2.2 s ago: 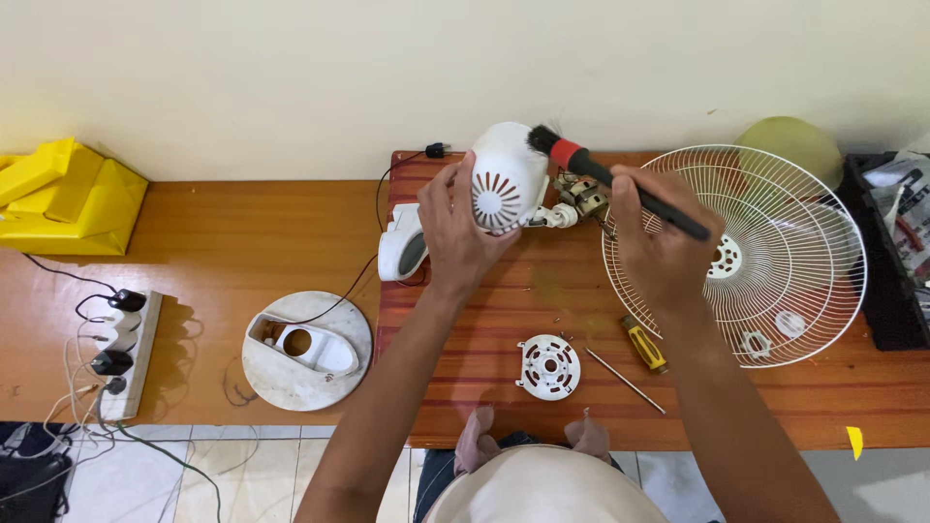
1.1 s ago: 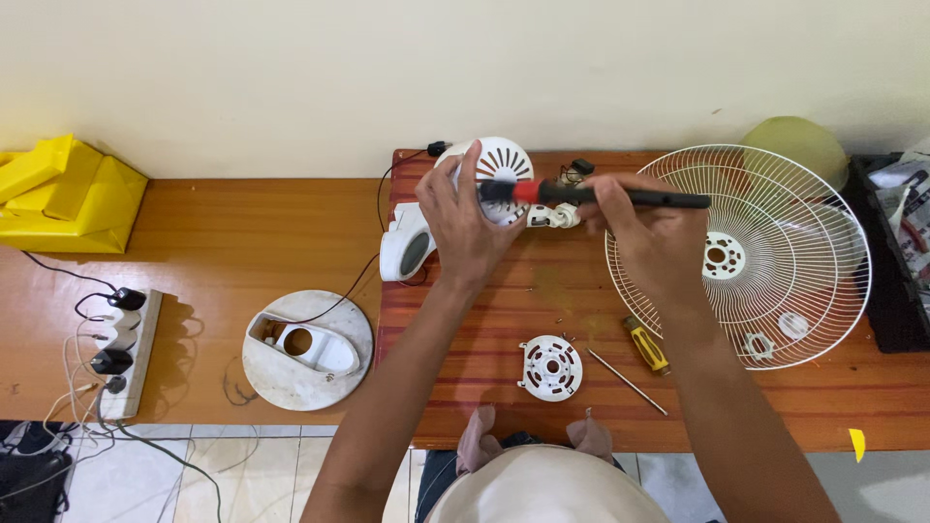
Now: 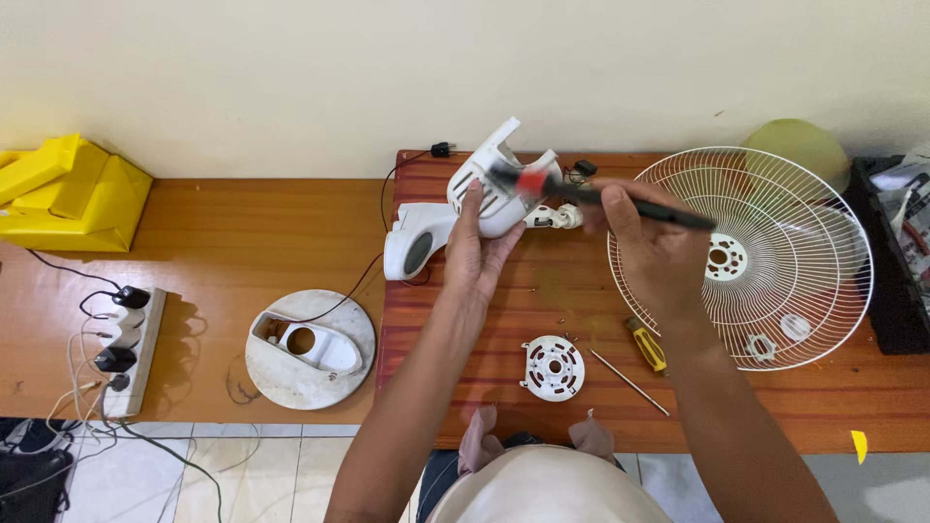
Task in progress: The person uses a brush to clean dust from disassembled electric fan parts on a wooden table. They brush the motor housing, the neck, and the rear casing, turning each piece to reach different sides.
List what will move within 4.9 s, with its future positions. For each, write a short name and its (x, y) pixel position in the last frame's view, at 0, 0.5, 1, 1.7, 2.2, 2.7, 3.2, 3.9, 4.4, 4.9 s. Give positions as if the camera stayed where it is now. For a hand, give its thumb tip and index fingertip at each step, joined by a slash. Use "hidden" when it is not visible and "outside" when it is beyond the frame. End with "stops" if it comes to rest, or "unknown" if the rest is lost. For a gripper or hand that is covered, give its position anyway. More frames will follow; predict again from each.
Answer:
white vented motor cover: (500, 182) (494, 177) (500, 176) (485, 175) (496, 174) (472, 160) (549, 208) (522, 184) (519, 181) (504, 172)
black brush with red band: (600, 199) (610, 187) (595, 196) (617, 173) (602, 189) (627, 182) (621, 158) (570, 220) (622, 161) (637, 197)
left hand: (472, 186)/(490, 190) (455, 188)/(491, 198) (462, 187)/(496, 199) (497, 200)/(481, 194) (485, 195)/(495, 196) (492, 208)/(446, 177) (559, 271)/(511, 200) (525, 236)/(475, 145) (528, 233)/(473, 143) (516, 217)/(467, 142)
right hand: (605, 191)/(598, 178) (602, 189)/(598, 177) (604, 184)/(594, 178) (606, 172)/(608, 163) (602, 179)/(598, 175) (651, 174)/(636, 166) (622, 165)/(616, 146) (573, 208)/(570, 195) (606, 173)/(608, 155) (636, 192)/(634, 184)

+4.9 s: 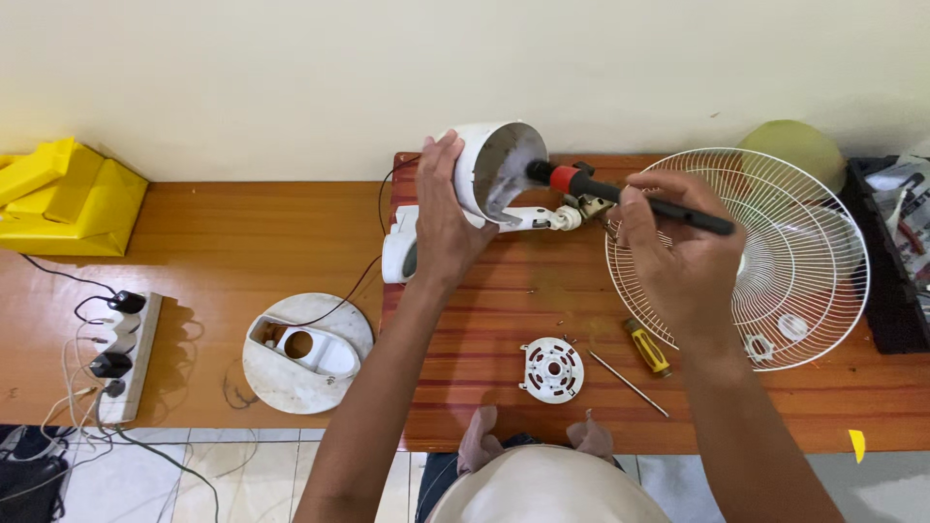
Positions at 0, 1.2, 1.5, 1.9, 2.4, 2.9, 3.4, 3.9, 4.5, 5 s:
white vented motor cover: (496, 174) (484, 182) (488, 196) (486, 206) (482, 205) (477, 204) (499, 200) (519, 212) (506, 206) (496, 215)
black brush with red band: (629, 199) (626, 189) (622, 198) (622, 200) (622, 191) (607, 208) (644, 186) (684, 192) (660, 194) (602, 233)
left hand: (509, 219)/(458, 145) (496, 229)/(452, 162) (511, 239)/(443, 184) (515, 220)/(448, 207) (501, 211)/(447, 207) (491, 203)/(458, 209) (471, 186)/(496, 200) (472, 208)/(523, 207) (465, 205)/(507, 204) (446, 209)/(502, 211)
right hand: (627, 195)/(626, 186) (621, 190)/(621, 187) (627, 194)/(619, 194) (634, 192)/(623, 191) (627, 185)/(620, 185) (624, 194)/(614, 196) (666, 182)/(649, 176) (698, 188)/(680, 184) (672, 203)/(661, 190) (629, 219)/(618, 218)

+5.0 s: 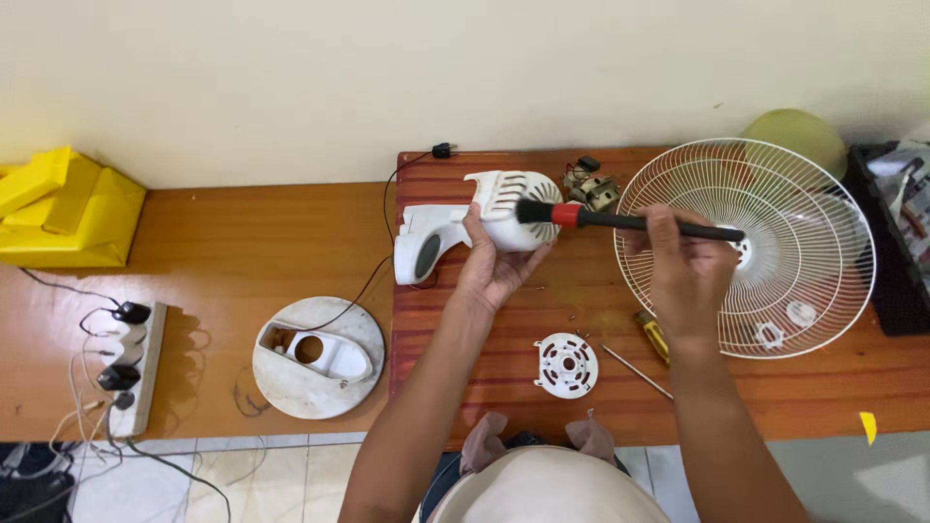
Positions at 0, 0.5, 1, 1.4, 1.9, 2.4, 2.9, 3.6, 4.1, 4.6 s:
white vented motor cover: (514, 209) (557, 198) (633, 195) (677, 188) (672, 184) (647, 184) (591, 189) (597, 195) (550, 253) (477, 277)
black brush with red band: (629, 222) (697, 231) (816, 242) (862, 234) (892, 203) (848, 207) (784, 192) (746, 199) (725, 231) (628, 269)
left hand: (467, 204)/(520, 205) (516, 186)/(565, 195) (596, 182)/(631, 196) (622, 180)/(682, 188) (633, 178)/(665, 187) (596, 185)/(652, 188) (543, 191)/(600, 195) (625, 232)/(567, 181) (558, 280)/(523, 218) (487, 298)/(493, 243)
right hand: (657, 208)/(644, 208) (732, 232)/(712, 225) (859, 241)/(826, 237) (927, 227)/(888, 228) outside/(900, 199) (886, 195)/(855, 194) (822, 194)/(794, 189) (746, 194)/(733, 190) (725, 217)/(709, 227) (623, 271)/(619, 266)

